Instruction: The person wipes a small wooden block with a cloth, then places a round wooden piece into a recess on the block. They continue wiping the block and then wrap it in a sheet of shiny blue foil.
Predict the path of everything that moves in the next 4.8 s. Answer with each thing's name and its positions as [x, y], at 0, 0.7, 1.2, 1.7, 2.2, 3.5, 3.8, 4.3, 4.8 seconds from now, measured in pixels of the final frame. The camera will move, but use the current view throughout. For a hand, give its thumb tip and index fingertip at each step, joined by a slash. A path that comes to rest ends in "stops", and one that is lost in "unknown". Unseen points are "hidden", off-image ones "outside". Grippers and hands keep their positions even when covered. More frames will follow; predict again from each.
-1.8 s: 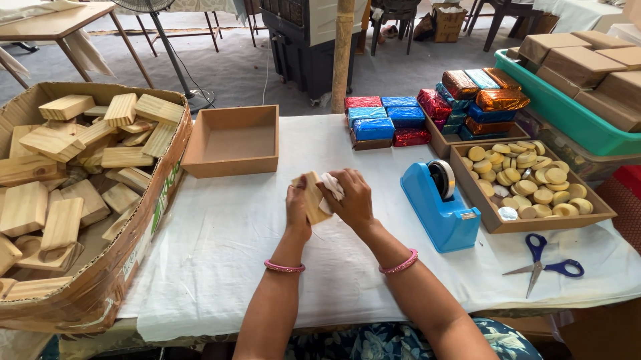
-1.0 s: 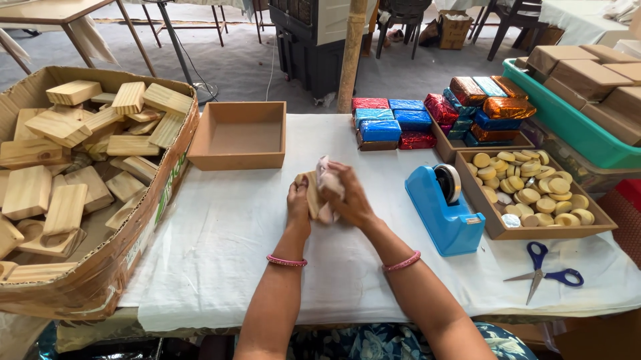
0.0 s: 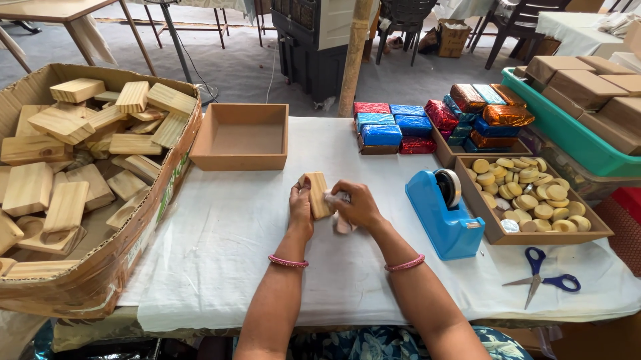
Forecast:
small wooden block: [317, 195] [325, 200] [311, 178] [325, 203] [315, 188] [305, 183] [310, 192] [323, 203] [323, 201]
white wiping cloth: [339, 208] [335, 180] [332, 201] [335, 187] [342, 206] [313, 212] [334, 215] [339, 201] [335, 207]
left hand: [304, 177]/[307, 179] [321, 182]/[327, 173] [293, 174]/[312, 168] [306, 175]/[335, 170] [285, 174]/[317, 164] [295, 183]/[309, 177] [291, 178]/[300, 173] [322, 189]/[329, 183] [313, 184]/[321, 178]
right hand: [331, 205]/[331, 198] [331, 191]/[333, 162] [320, 222]/[318, 207] [328, 198]/[324, 180] [310, 237]/[318, 229] [302, 218]/[305, 187] [317, 204]/[324, 205] [334, 182]/[331, 176] [329, 186]/[330, 166]

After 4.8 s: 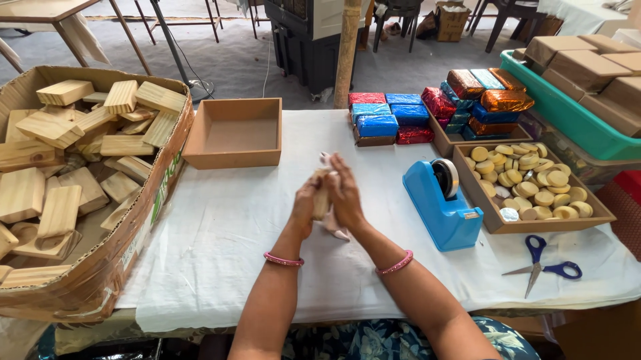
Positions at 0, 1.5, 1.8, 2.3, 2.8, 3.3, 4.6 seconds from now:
small wooden block: [320, 195] [335, 199] [332, 209] [314, 191] [324, 193] [315, 173] [321, 190]
white wiping cloth: [332, 200] [349, 186] [347, 198] [326, 193] [337, 197] [342, 199] [334, 171]
left hand: [309, 178]/[318, 171] [342, 195]/[342, 179] [334, 193]/[340, 184] [309, 180]/[320, 174] [319, 179]/[321, 169] [292, 168]/[291, 166] [320, 180]/[330, 170]
right hand: [325, 180]/[326, 159] [348, 164]/[349, 167] [340, 167]/[336, 170] [323, 178]/[326, 168] [333, 172]/[336, 160] [322, 181]/[330, 165] [327, 180]/[338, 150]

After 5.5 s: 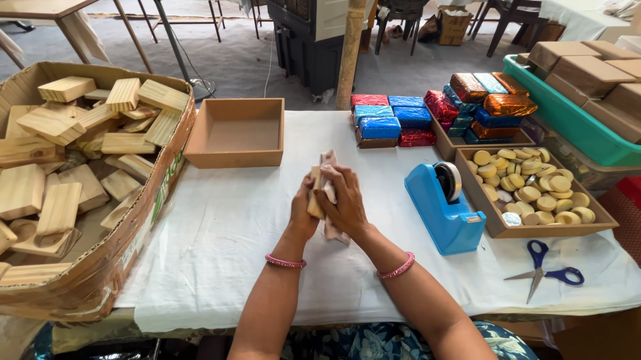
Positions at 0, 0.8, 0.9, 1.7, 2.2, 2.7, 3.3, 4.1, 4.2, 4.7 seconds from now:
small wooden block: [316, 194] [320, 192] [311, 181] [347, 225] [315, 200] [315, 192] [333, 195] [336, 201] [338, 202] [337, 209]
white wiping cloth: [330, 190] [333, 186] [303, 205] [391, 180] [323, 196] [325, 171] [348, 166] [359, 191] [359, 177] [352, 201]
left hand: [313, 179]/[326, 172] [316, 178]/[323, 172] [308, 180]/[320, 173] [350, 207]/[363, 205] [307, 177]/[329, 174] [312, 175]/[323, 167] [329, 179]/[338, 169] [334, 187]/[338, 177] [341, 194]/[338, 180] [342, 200]/[341, 190]
right hand: [321, 186]/[328, 170] [333, 181]/[341, 161] [303, 212]/[303, 185] [416, 155]/[403, 159] [307, 211]/[309, 194] [323, 189]/[327, 162] [343, 178]/[343, 161] [346, 168]/[345, 163] [359, 162]/[358, 161] [343, 171]/[337, 180]

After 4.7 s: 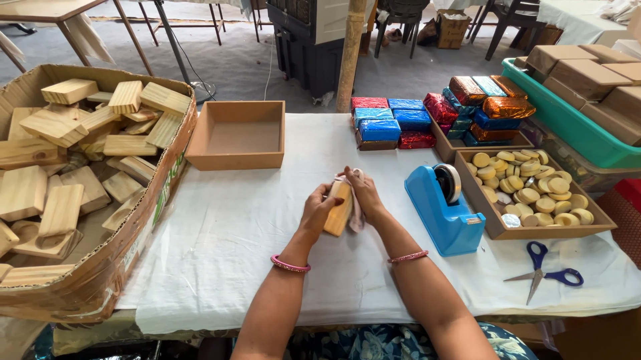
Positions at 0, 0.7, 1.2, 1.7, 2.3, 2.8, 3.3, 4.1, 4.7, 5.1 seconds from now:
small wooden block: [338, 208] [301, 186] [310, 200] [312, 203] [327, 203] [326, 204] [325, 205] [331, 204] [309, 190] [295, 186]
white wiping cloth: [353, 200] [324, 194] [320, 198] [320, 197] [344, 193] [343, 195] [340, 195] [346, 198] [330, 198] [323, 212]
left hand: [342, 200]/[341, 190] [303, 179]/[296, 169] [300, 172]/[326, 170] [293, 172]/[320, 173] [337, 201]/[336, 181] [338, 203]/[337, 182] [335, 205]/[337, 183] [340, 204]/[340, 183] [314, 187]/[314, 177] [290, 179]/[286, 170]
right hand: [343, 170]/[337, 179] [314, 193]/[321, 180] [313, 193]/[322, 163] [310, 203]/[310, 179] [333, 180]/[335, 168] [334, 177]/[335, 170] [329, 182]/[331, 173] [344, 170]/[343, 173] [325, 178]/[326, 176] [308, 205]/[322, 202]

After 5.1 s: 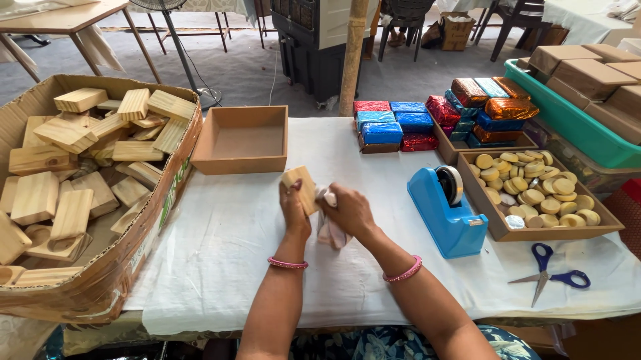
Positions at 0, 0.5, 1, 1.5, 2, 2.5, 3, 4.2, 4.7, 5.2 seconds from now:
small wooden block: [301, 190] [307, 185] [306, 189] [323, 200] [334, 206] [312, 185] [300, 187] [306, 190] [326, 184] [312, 181]
white wiping cloth: [330, 215] [313, 206] [320, 209] [344, 198] [343, 204] [329, 215] [331, 205] [327, 218] [351, 189] [332, 193]
left hand: [297, 182]/[293, 174] [285, 180]/[314, 176] [284, 181]/[315, 172] [317, 187]/[319, 178] [343, 208]/[345, 185] [314, 185]/[314, 180] [286, 180]/[290, 175] [295, 180]/[297, 171] [312, 182]/[298, 175] [310, 185]/[294, 183]
right hand: [314, 208]/[328, 205] [311, 218]/[303, 195] [314, 206]/[315, 182] [339, 198]/[337, 182] [338, 182]/[341, 177] [325, 189]/[326, 180] [324, 193]/[327, 182] [312, 198]/[314, 195] [345, 175]/[343, 172] [325, 191]/[340, 170]

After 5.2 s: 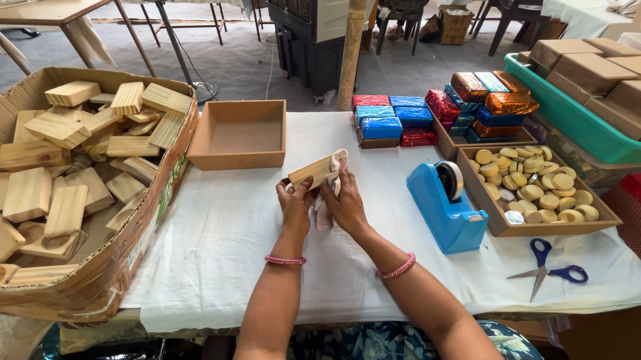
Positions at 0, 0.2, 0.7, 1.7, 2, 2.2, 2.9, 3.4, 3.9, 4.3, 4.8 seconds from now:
small wooden block: [311, 174] [322, 175] [317, 172] [321, 175] [330, 186] [312, 182] [328, 192] [312, 188] [306, 189] [331, 199] [311, 182]
white wiping cloth: [332, 186] [340, 183] [333, 180] [329, 186] [346, 196] [334, 192] [343, 193] [322, 194] [313, 218] [345, 194] [331, 213]
left hand: [309, 178]/[293, 176] [323, 183]/[310, 174] [318, 176]/[317, 171] [301, 172]/[311, 174] [322, 177]/[320, 180] [309, 175]/[300, 175] [328, 187]/[332, 169] [299, 174]/[306, 163] [274, 181]/[301, 171] [336, 194]/[334, 175] [305, 176]/[298, 166]
right hand: [324, 185]/[340, 164] [331, 177]/[348, 158] [328, 182]/[346, 164] [332, 192]/[323, 181] [358, 163]/[351, 158] [326, 186]/[335, 168] [345, 167]/[344, 160] [322, 190]/[320, 167] [315, 226]/[308, 216] [340, 183]/[344, 165] [320, 201]/[322, 189]

